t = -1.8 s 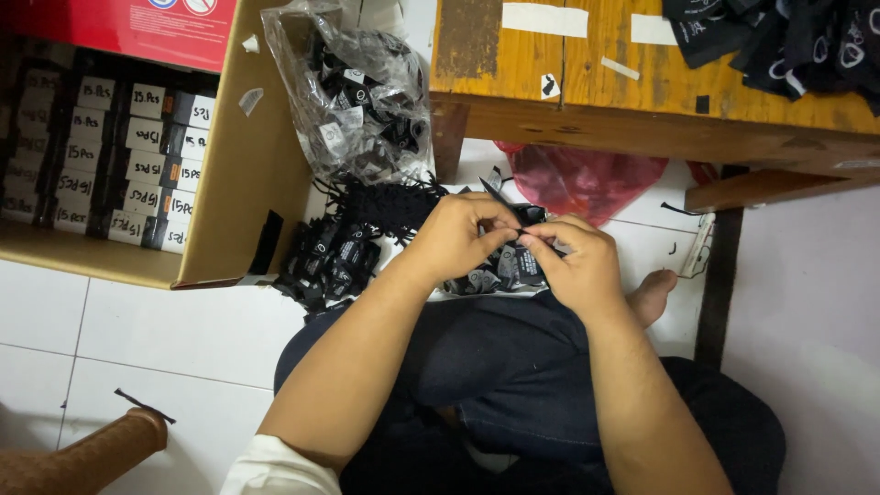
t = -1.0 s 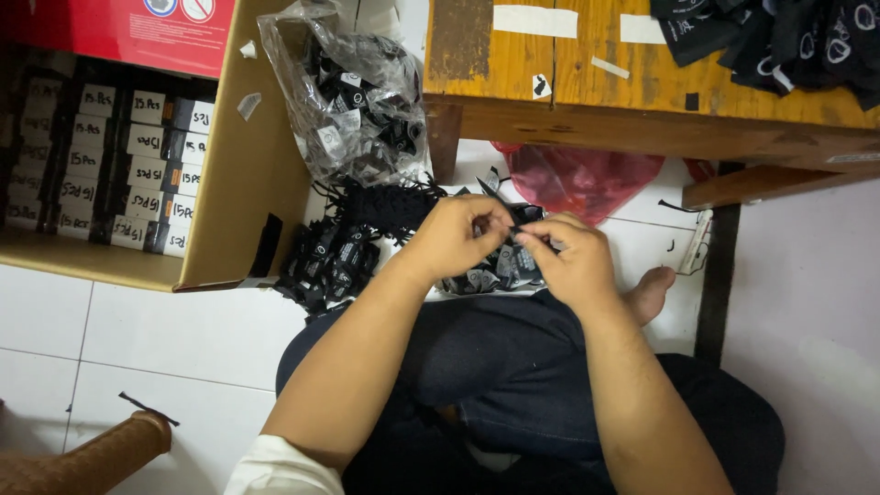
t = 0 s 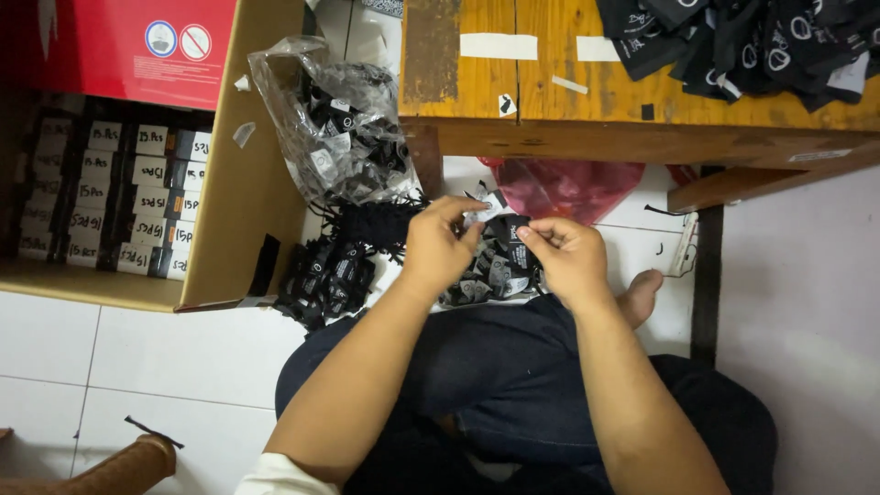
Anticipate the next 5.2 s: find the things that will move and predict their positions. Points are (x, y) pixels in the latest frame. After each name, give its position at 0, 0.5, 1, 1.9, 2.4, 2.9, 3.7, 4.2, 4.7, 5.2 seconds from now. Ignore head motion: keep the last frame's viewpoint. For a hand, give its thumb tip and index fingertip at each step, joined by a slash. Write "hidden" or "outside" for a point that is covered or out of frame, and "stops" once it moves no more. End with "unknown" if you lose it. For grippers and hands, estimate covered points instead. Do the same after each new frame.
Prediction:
stack of black fabric labels: (518, 238) (520, 233) (520, 233) (516, 231) (514, 222) (513, 223) (514, 224) (521, 219) (505, 233) (508, 229)
left hand: (478, 227)/(487, 208) (481, 228)/(465, 209) (486, 232)/(477, 231) (498, 227)/(504, 214) (507, 236)/(499, 210) (508, 235)/(499, 216) (515, 239)/(507, 208) (505, 230)/(511, 214) (497, 236)/(499, 223) (500, 239)/(497, 230)
right hand: (522, 234)/(527, 227) (523, 230)/(529, 224) (521, 229)/(528, 225) (517, 230)/(531, 206) (514, 233)/(524, 214) (515, 235)/(524, 227) (522, 227)/(529, 228) (527, 219)/(535, 222) (514, 233)/(521, 228) (511, 236)/(518, 217)

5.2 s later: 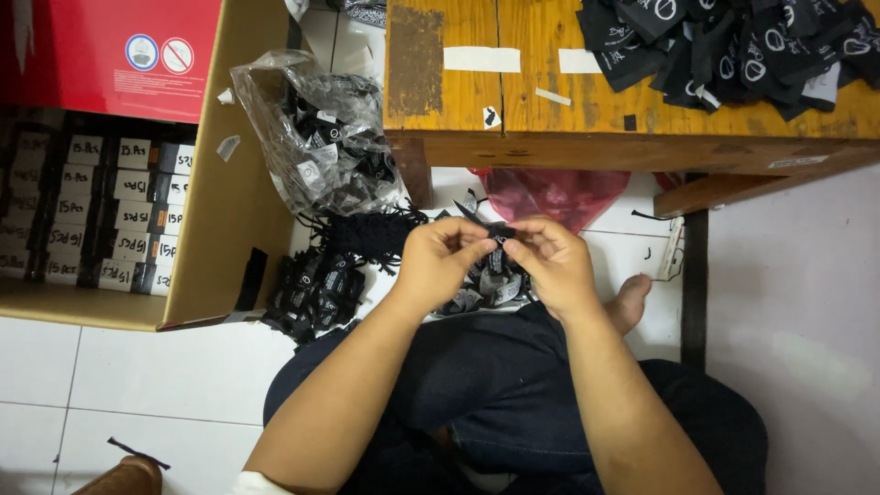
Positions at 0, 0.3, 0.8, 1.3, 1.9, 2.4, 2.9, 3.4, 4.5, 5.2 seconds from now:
stack of black fabric labels: (499, 238) (494, 234) (495, 232) (495, 233) (499, 255) (504, 261) (503, 260) (504, 260) (505, 247) (499, 245)
left hand: (492, 249)/(488, 240) (486, 238)/(478, 229) (487, 241)/(482, 233) (487, 239)/(483, 231) (477, 260)/(485, 246) (476, 259)/(484, 246) (478, 255)/(485, 239) (477, 253)/(482, 237) (490, 250)/(494, 234) (481, 247)/(487, 232)
right hand: (503, 245)/(510, 225) (499, 246)/(503, 235) (502, 243)/(506, 226) (494, 248)/(504, 218) (497, 262)/(497, 241) (489, 280)/(497, 245) (483, 270)/(491, 258) (483, 266)/(488, 252) (500, 255)/(502, 233) (509, 247)/(509, 230)

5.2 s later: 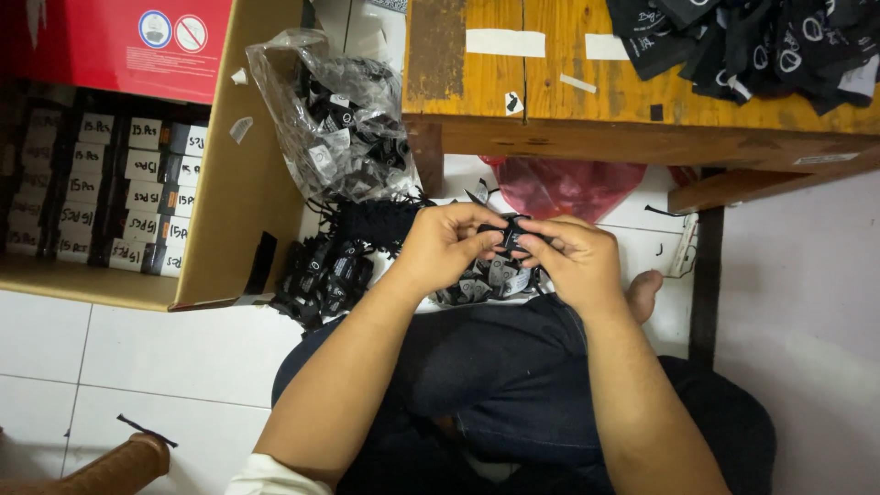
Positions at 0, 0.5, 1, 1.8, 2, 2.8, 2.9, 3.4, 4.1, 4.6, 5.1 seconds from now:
stack of black fabric labels: (513, 237) (524, 254) (506, 259) (500, 262) (498, 266) (494, 270) (493, 269) (499, 248) (510, 237) (516, 230) (497, 244)
black fabric label with white back: hidden hidden hidden hidden hidden hidden hidden hidden (481, 238) (494, 215) (476, 238)
left hand: (495, 238)/(501, 223) (506, 249)/(514, 250) (498, 255)/(506, 253) (489, 250)/(499, 249) (485, 255)/(498, 254) (480, 258)/(493, 256) (482, 259)/(495, 257) (478, 251)/(486, 242) (456, 268)/(457, 266) (476, 246)/(480, 222) (470, 254)/(478, 245)
right hand: (523, 238)/(524, 221) (510, 261)/(501, 224) (509, 267)/(515, 285) (493, 269)/(491, 271) (504, 273)/(490, 277) (494, 277)/(481, 287) (494, 276)/(484, 282) (503, 252)/(502, 271) (516, 240)/(510, 259) (518, 234)/(515, 256) (504, 257)/(507, 268)

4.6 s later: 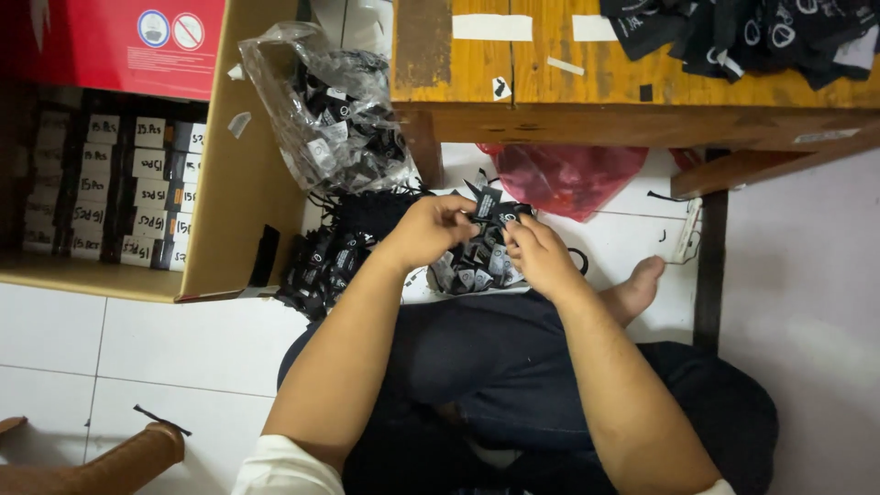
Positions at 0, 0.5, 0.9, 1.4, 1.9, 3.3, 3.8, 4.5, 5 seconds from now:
stack of black fabric labels: (509, 219) (487, 233) (489, 237) (490, 235) (490, 233) (486, 254) (482, 247) (500, 217) (494, 223)
black fabric label with white back: (487, 205) (469, 228) hidden hidden hidden hidden hidden hidden hidden
left hand: (470, 236)/(474, 213) (464, 244)/(472, 235) (468, 229)/(475, 223) (480, 244)/(484, 223) (487, 243)/(486, 229) (474, 257)/(482, 252) (466, 245)/(469, 238) (500, 221)/(515, 216) (489, 219)/(507, 215)
right hand: (511, 223)/(508, 245) (495, 245)/(499, 257) (494, 246)/(504, 258) (497, 246)/(503, 258) (495, 244)/(495, 238) (481, 266)/(466, 263) (486, 259)/(471, 257) (500, 239)/(501, 237) (494, 236)/(486, 244)

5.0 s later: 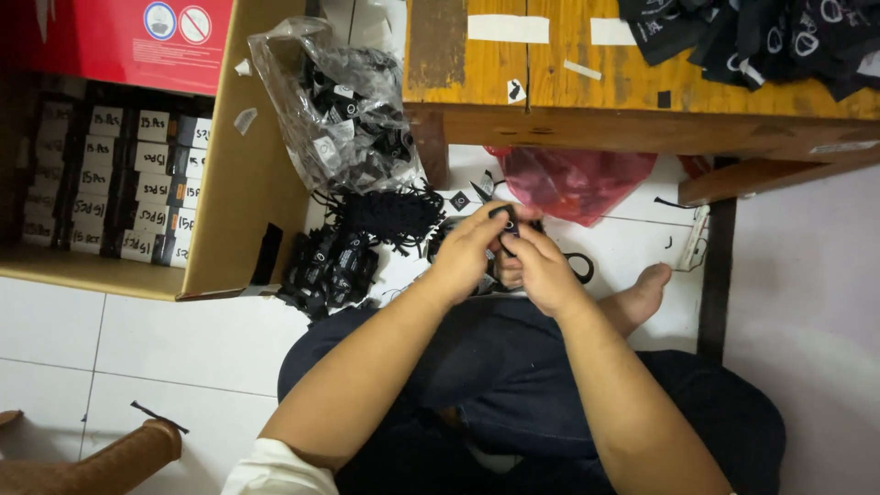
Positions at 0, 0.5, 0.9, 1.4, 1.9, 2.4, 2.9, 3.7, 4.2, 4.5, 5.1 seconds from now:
stack of black fabric labels: (506, 224) (529, 215) (532, 214) (532, 215) (529, 212) (524, 222) (514, 234) (513, 223) (518, 219) (522, 218) (510, 227)
black fabric label with white back: hidden hidden hidden (473, 242) (483, 239) (501, 239) hidden hidden hidden hidden hidden
left hand: (501, 220)/(519, 217) (464, 249)/(464, 247) (467, 258)/(467, 257) (473, 251)/(482, 250) (482, 252)/(488, 238) (497, 251)/(507, 228) (500, 230)/(499, 215) (503, 219)/(493, 210) (511, 233)/(521, 210) (521, 238)/(516, 199) (502, 219)/(502, 208)
right hand: (505, 237)/(497, 245) (537, 214)/(514, 228) (594, 200)/(516, 226) (586, 199)/(516, 226) (541, 204)/(517, 229) (558, 210)/(515, 231) (549, 216)/(500, 242) (511, 226)/(498, 234) (518, 218)/(503, 223) (543, 209)/(501, 226) (510, 220)/(490, 241)

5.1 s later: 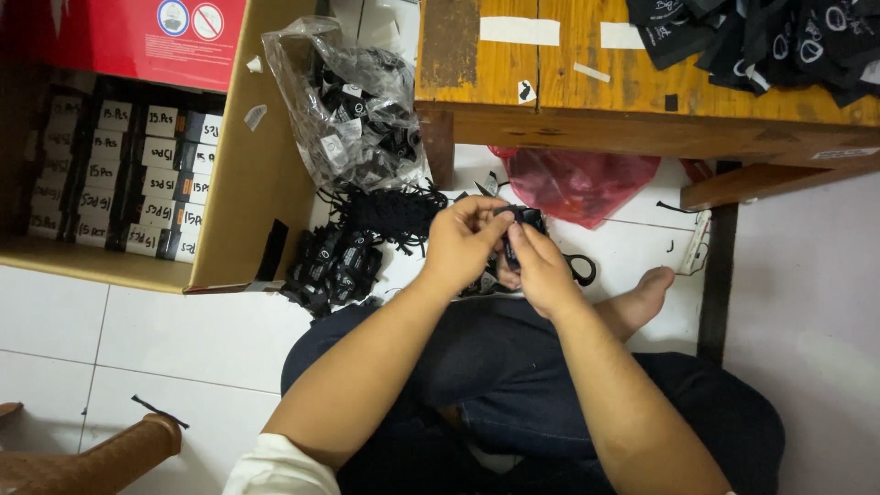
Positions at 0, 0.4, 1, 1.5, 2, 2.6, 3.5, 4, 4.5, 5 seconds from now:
stack of black fabric labels: (514, 228) (510, 229) (511, 230) (505, 232) (515, 222) (520, 218) (530, 210) (538, 208) (530, 211) (516, 231)
black fabric label with white back: hidden hidden hidden hidden hidden hidden (487, 211) (496, 230) (509, 253) (513, 246)
left hand: (506, 221)/(506, 210) (504, 219)/(504, 206) (506, 222)/(509, 210) (500, 222)/(500, 213) (456, 247)/(451, 252) (458, 244)/(454, 245) (492, 234)/(490, 193) (492, 241)/(498, 221) (501, 253)/(514, 232) (501, 235)/(503, 220)
right hand: (514, 221)/(494, 242) (501, 233)/(498, 257) (504, 247)/(503, 247) (503, 255)/(508, 254) (515, 247)/(502, 241) (520, 245)/(509, 238) (526, 236)/(513, 227) (532, 231)/(518, 223) (526, 234)/(520, 233) (519, 243)/(518, 246)

